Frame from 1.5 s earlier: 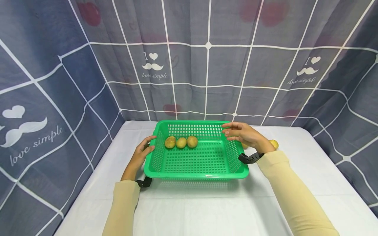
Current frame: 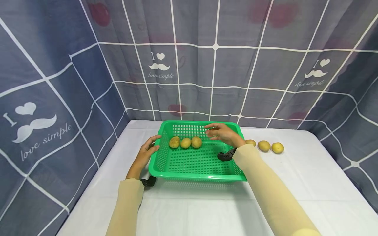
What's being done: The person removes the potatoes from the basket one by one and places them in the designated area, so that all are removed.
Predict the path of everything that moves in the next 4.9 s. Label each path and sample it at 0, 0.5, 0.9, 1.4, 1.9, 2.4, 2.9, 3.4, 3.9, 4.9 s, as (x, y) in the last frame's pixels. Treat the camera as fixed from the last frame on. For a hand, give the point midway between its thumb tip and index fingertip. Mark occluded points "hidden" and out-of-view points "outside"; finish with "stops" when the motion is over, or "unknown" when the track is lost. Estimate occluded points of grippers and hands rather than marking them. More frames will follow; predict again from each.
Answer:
brownish yellow potato: (197, 142) (197, 142) (197, 142) (197, 142) (196, 142) (196, 142) (197, 142) (198, 139) (198, 130) (211, 122)
right hand: (205, 131) (199, 134) (199, 138) (196, 140) (193, 142) (193, 142) (195, 143) (195, 140) (196, 130) (209, 121)

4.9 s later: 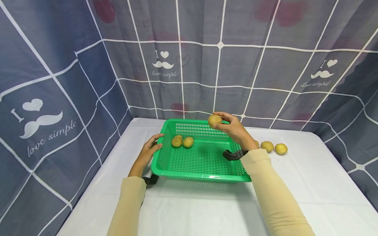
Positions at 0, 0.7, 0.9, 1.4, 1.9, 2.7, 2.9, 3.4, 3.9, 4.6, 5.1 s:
brownish yellow potato: (214, 121) (226, 122) (231, 122) (241, 128) (252, 132) (259, 141) (259, 144) (258, 151) (257, 154) (255, 156) (255, 157)
right hand: (213, 121) (225, 122) (229, 122) (239, 127) (250, 132) (259, 141) (259, 144) (259, 151) (257, 154) (257, 157) (256, 158)

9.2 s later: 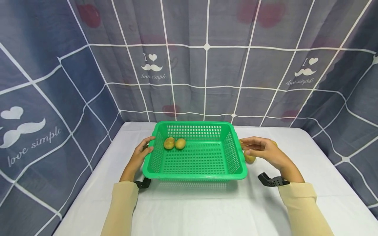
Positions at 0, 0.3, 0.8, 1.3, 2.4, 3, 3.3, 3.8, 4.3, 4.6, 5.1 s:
right hand: (244, 148) (239, 147) (229, 140) (218, 134) (199, 134) (193, 132) (190, 132) (186, 133) (182, 136) (180, 139) (178, 142)

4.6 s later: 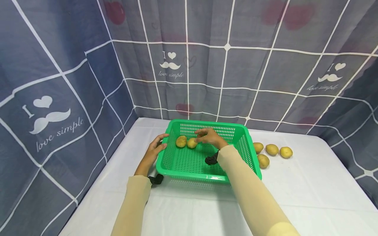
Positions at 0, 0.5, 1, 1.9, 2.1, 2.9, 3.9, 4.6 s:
small pale yellow potato: (192, 143) (192, 143) (192, 142) (191, 140) (191, 137) (192, 130) (198, 125) (206, 125)
right hand: (193, 138) (191, 141) (190, 142) (189, 140) (189, 138) (189, 130) (196, 124) (204, 125)

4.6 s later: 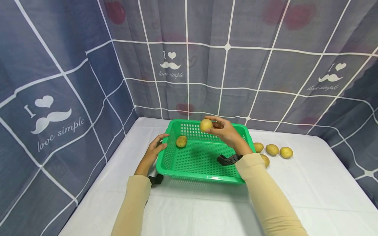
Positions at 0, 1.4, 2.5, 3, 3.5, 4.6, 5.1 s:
small pale yellow potato: (206, 125) (226, 125) (245, 128) (252, 132) (259, 136) (271, 145) (274, 149)
right hand: (204, 125) (225, 124) (244, 127) (252, 133) (260, 136) (273, 145) (277, 150)

